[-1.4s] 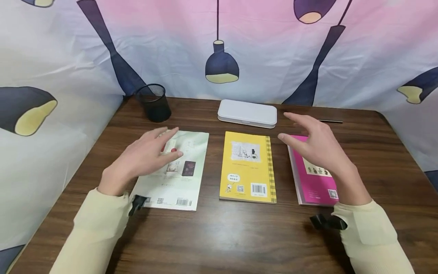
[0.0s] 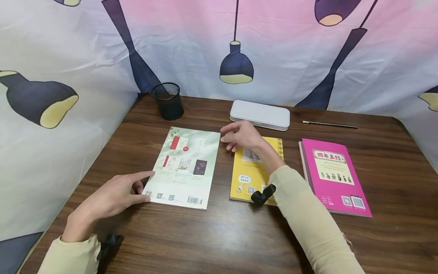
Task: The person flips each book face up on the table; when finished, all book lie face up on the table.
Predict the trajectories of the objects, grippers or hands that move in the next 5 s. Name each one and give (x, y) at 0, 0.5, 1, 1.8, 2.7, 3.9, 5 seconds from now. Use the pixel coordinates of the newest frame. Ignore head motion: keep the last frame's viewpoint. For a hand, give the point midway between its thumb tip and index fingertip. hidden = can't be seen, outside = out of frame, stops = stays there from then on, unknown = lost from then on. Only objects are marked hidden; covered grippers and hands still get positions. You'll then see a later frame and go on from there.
white and pale green magazine: (184, 166) (184, 166) (184, 166) (185, 166) (186, 168) (181, 163) (183, 149)
right hand: (215, 136) (213, 136) (212, 136) (215, 135) (215, 132) (214, 128) (214, 115)

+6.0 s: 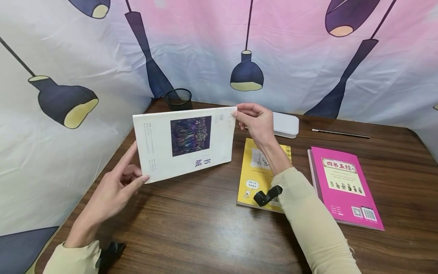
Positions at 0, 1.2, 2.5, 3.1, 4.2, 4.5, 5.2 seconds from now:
white and pale green magazine: (187, 142) (184, 141) (199, 154) (203, 162) (203, 167) stops
left hand: (136, 160) (134, 159) (151, 174) (157, 180) (159, 187) (158, 187) (153, 167)
right hand: (229, 109) (227, 111) (229, 126) (229, 137) (228, 143) (228, 144) (233, 146)

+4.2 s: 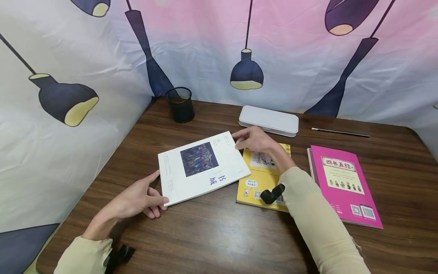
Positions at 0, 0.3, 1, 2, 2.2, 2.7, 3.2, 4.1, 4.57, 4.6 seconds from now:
white and pale green magazine: (203, 165) (203, 167) (202, 168) (202, 168) (202, 168) (202, 168) (200, 169) (193, 169) stops
left hand: (159, 185) (157, 185) (153, 165) (156, 159) (156, 159) (156, 161) (153, 166) (145, 176) (143, 182) (143, 182)
right hand: (228, 142) (228, 143) (233, 144) (239, 164) (239, 167) (239, 168) (239, 165) (231, 154) (227, 151) (227, 151)

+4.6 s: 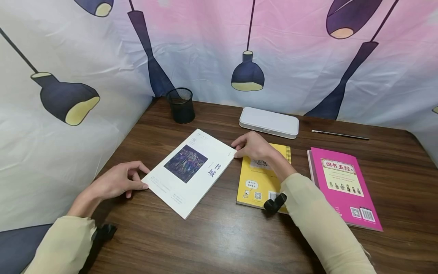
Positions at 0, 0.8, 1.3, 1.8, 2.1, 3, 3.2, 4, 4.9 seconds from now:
left hand: (143, 182) (141, 188) (146, 183) (148, 184) (149, 183) (150, 182) (150, 182) (170, 166) (231, 179)

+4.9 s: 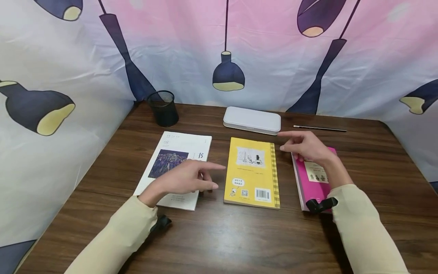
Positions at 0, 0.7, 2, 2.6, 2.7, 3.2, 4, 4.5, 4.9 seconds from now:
left hand: (215, 178) (225, 190) (223, 187) stops

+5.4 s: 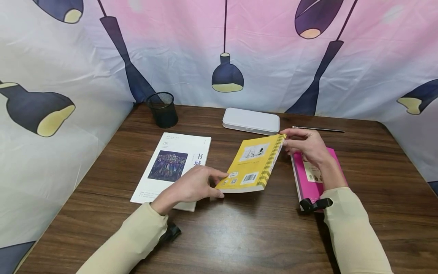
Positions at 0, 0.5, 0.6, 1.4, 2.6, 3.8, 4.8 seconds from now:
yellow book: (252, 163) (253, 159) (253, 158) (253, 151) (251, 145) (248, 144) (249, 152)
left hand: (221, 186) (220, 183) (220, 183) (217, 177) (211, 149) (207, 151) (210, 161)
right hand: (277, 138) (279, 134) (279, 134) (283, 125) (283, 124) (278, 128) (276, 136)

